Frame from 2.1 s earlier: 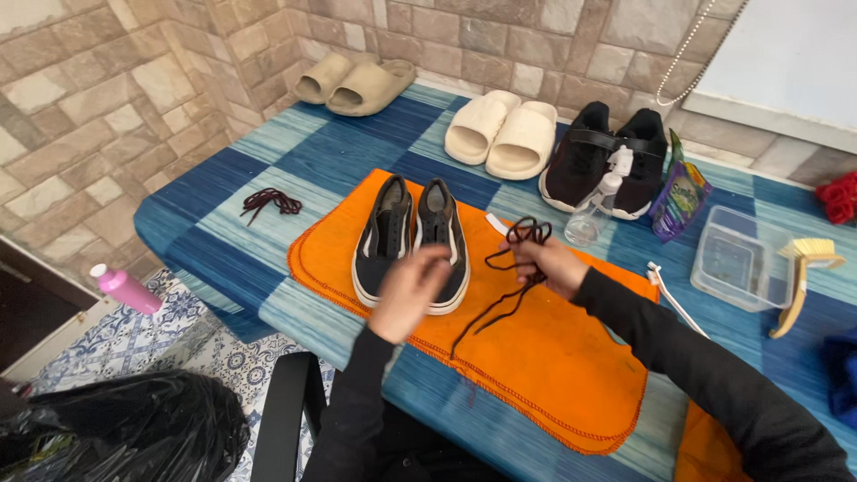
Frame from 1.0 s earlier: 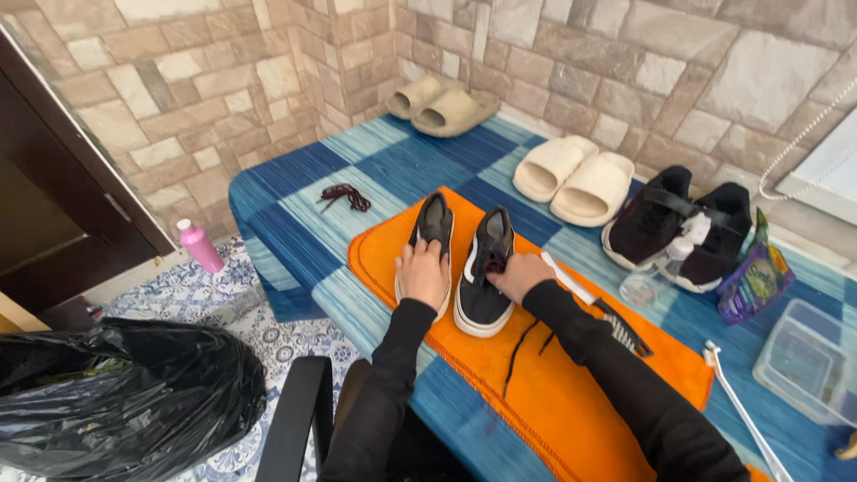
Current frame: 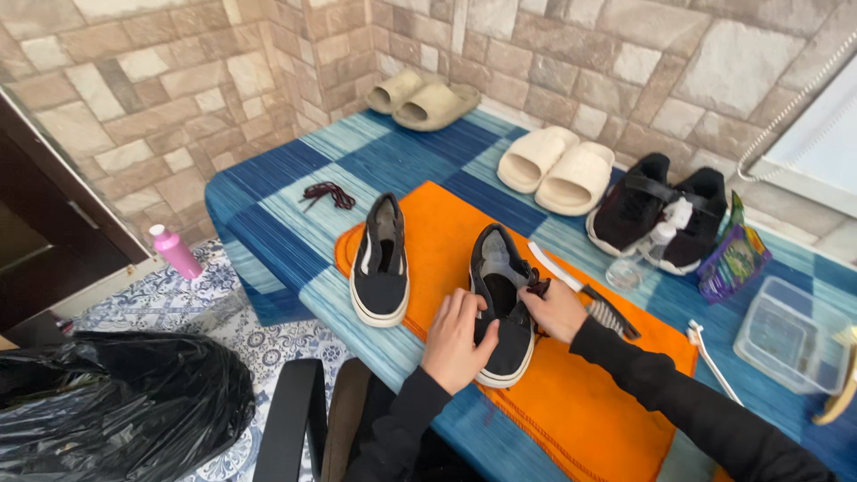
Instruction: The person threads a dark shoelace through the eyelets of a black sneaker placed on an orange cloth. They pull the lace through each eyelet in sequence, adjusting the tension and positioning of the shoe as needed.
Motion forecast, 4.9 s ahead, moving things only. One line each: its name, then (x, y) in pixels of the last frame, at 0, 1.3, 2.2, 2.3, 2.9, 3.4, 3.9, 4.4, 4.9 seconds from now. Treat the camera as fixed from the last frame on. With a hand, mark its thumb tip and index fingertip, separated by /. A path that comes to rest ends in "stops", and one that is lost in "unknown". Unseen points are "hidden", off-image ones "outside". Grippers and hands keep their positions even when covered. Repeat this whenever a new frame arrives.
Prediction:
black sneaker with white stripe: (502, 305) (515, 316) stops
dark shoelace: (534, 285) (630, 304) (545, 412) (544, 414) (584, 408) (579, 404) (581, 407) (575, 422) (577, 424)
left hand: (499, 325)/(483, 315) (557, 345)/(570, 353) (468, 338)/(448, 364) (473, 353)/(452, 374) (532, 462)/(516, 435) (529, 441)/(508, 426) (495, 326)/(500, 322) (507, 355)/(512, 338) (509, 349)/(510, 343)
right hand: (519, 289)/(537, 313) (647, 266)/(636, 302) (509, 366)/(513, 352) (514, 356)/(522, 353) (511, 366)/(489, 350) (513, 349)/(514, 356) (535, 310)/(526, 323) (541, 343)/(533, 337) (543, 349)/(543, 348)

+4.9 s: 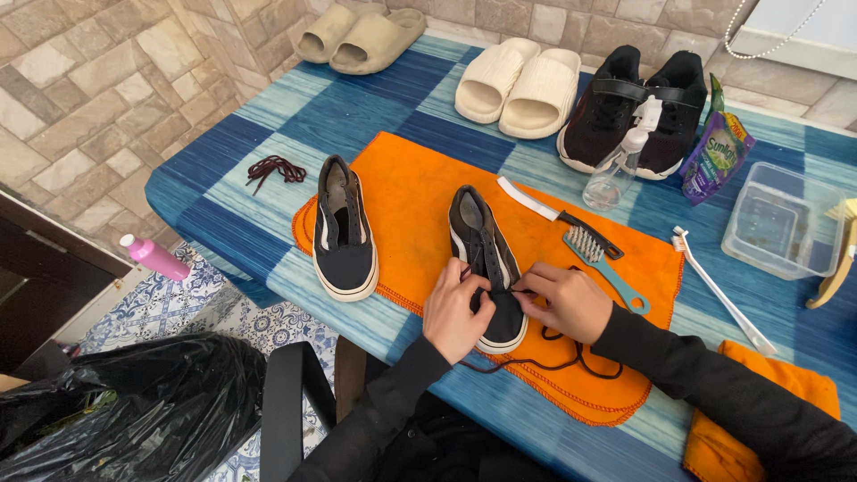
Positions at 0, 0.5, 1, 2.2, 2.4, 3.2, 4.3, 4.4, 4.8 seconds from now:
dark shoelace: (562, 361) (561, 360) (559, 363) (547, 365) (548, 365) (545, 366) (546, 346) (545, 347) (536, 349)
left hand: (485, 300)/(486, 293) (492, 282)/(483, 289) (486, 276)/(477, 287) (486, 296)/(478, 288) (482, 293)/(478, 286) (479, 294)/(472, 287) (411, 237)/(419, 240) (418, 240)/(427, 245) (413, 241)/(426, 252)
right hand: (519, 293)/(520, 292) (514, 293)/(520, 293) (507, 286)/(516, 290) (503, 291)/(511, 289) (502, 290)/(508, 288) (496, 291)/(494, 278) (529, 296)/(514, 262) (539, 313)/(532, 276) (549, 361)/(552, 342)

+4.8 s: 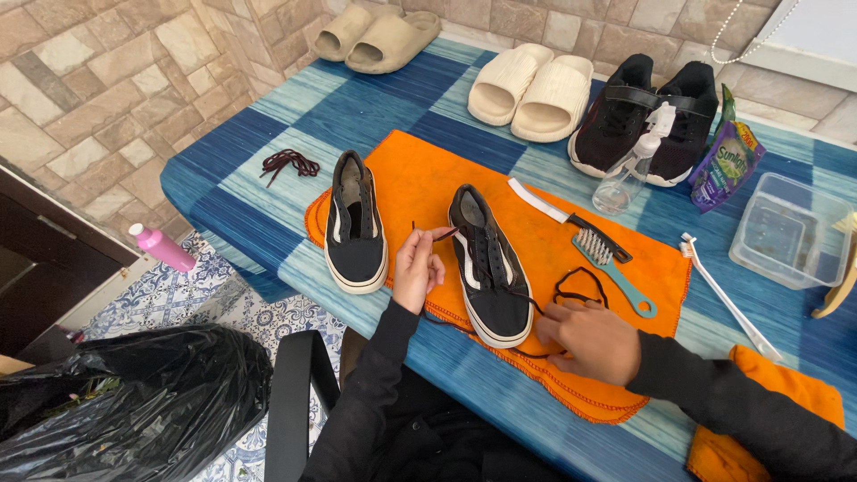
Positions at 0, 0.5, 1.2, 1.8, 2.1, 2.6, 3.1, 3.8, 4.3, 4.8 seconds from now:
black sneaker with white stripe: (490, 266) (490, 266) (486, 268) (466, 256) (464, 257) (463, 255) (460, 254) (461, 248) (459, 238) (459, 236)
dark shoelace: (542, 345) (538, 331) (530, 337) (525, 333) (526, 338) (526, 340) (524, 345) (527, 340) stops
left hand: (425, 235)/(437, 247) (432, 234)/(438, 254) (431, 230)/(440, 249) (426, 232)/(434, 251) (437, 230)/(449, 248) (427, 247)/(426, 222) (446, 274)/(444, 268) (444, 262)/(442, 260) (438, 257)/(437, 252) (445, 267)/(444, 266)
right hand: (554, 358)/(558, 340) (550, 315)/(550, 317) (479, 255)/(477, 220) (460, 235)/(477, 228) (455, 226)/(446, 195) (491, 224)/(489, 244) (476, 265)/(469, 263) (453, 255)/(456, 258) (462, 237)/(455, 241) (463, 253)/(456, 254)

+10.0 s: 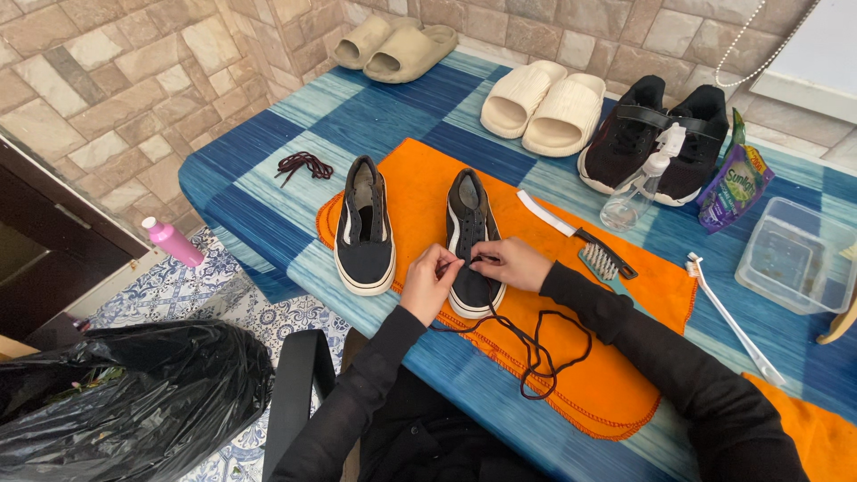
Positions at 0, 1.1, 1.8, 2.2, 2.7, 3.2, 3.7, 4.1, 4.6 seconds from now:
left hand: (460, 264)/(453, 267) (461, 273)/(468, 238) (482, 245)/(484, 222) (468, 243)/(473, 259) (439, 235)/(460, 254) (398, 224)/(423, 250) (427, 262)/(438, 263) (440, 271)/(431, 301) (426, 260)/(437, 285)
right hand: (475, 268)/(469, 264) (509, 216)/(511, 207) (485, 233)/(474, 228) (478, 236)/(466, 215) (463, 240)/(461, 207) (454, 274)/(453, 247) (458, 259)/(449, 249) (456, 257)/(451, 248) (453, 266)/(453, 257)

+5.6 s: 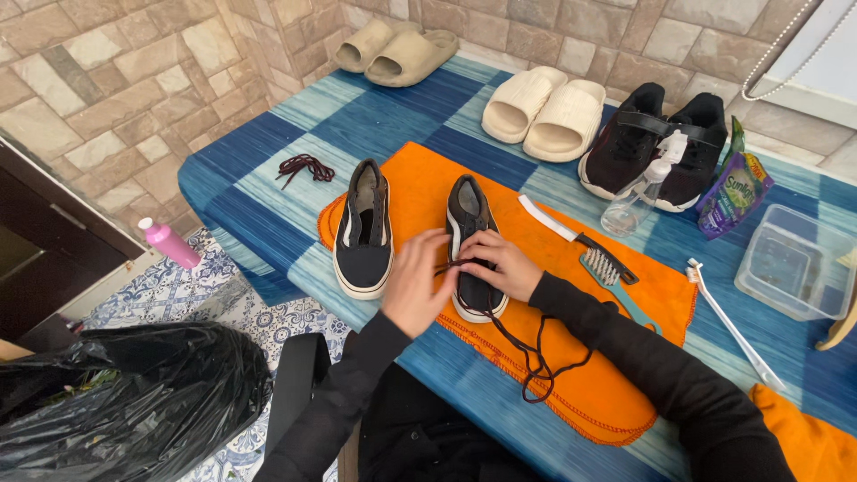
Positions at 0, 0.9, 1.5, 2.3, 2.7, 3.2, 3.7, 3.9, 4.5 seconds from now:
dark shoelace: (533, 349) (533, 349) (521, 344) (516, 331) (513, 332) (507, 314) (460, 252) (465, 243) (468, 261)
left hand: (451, 263)/(446, 239) (456, 252)/(452, 274) (450, 206)/(455, 227) (453, 227)/(455, 207) (460, 257)/(451, 247) (446, 236)/(435, 250) (412, 208)/(400, 226) (433, 217)/(455, 218) (444, 251)/(443, 242)
right hand: (461, 266)/(460, 263) (459, 266)/(460, 261) (458, 272)/(466, 258) (468, 251)/(464, 258) (472, 247)/(466, 257) (463, 269)/(463, 255) (465, 271)/(464, 259) (471, 254)/(464, 250) (470, 333)/(481, 336)

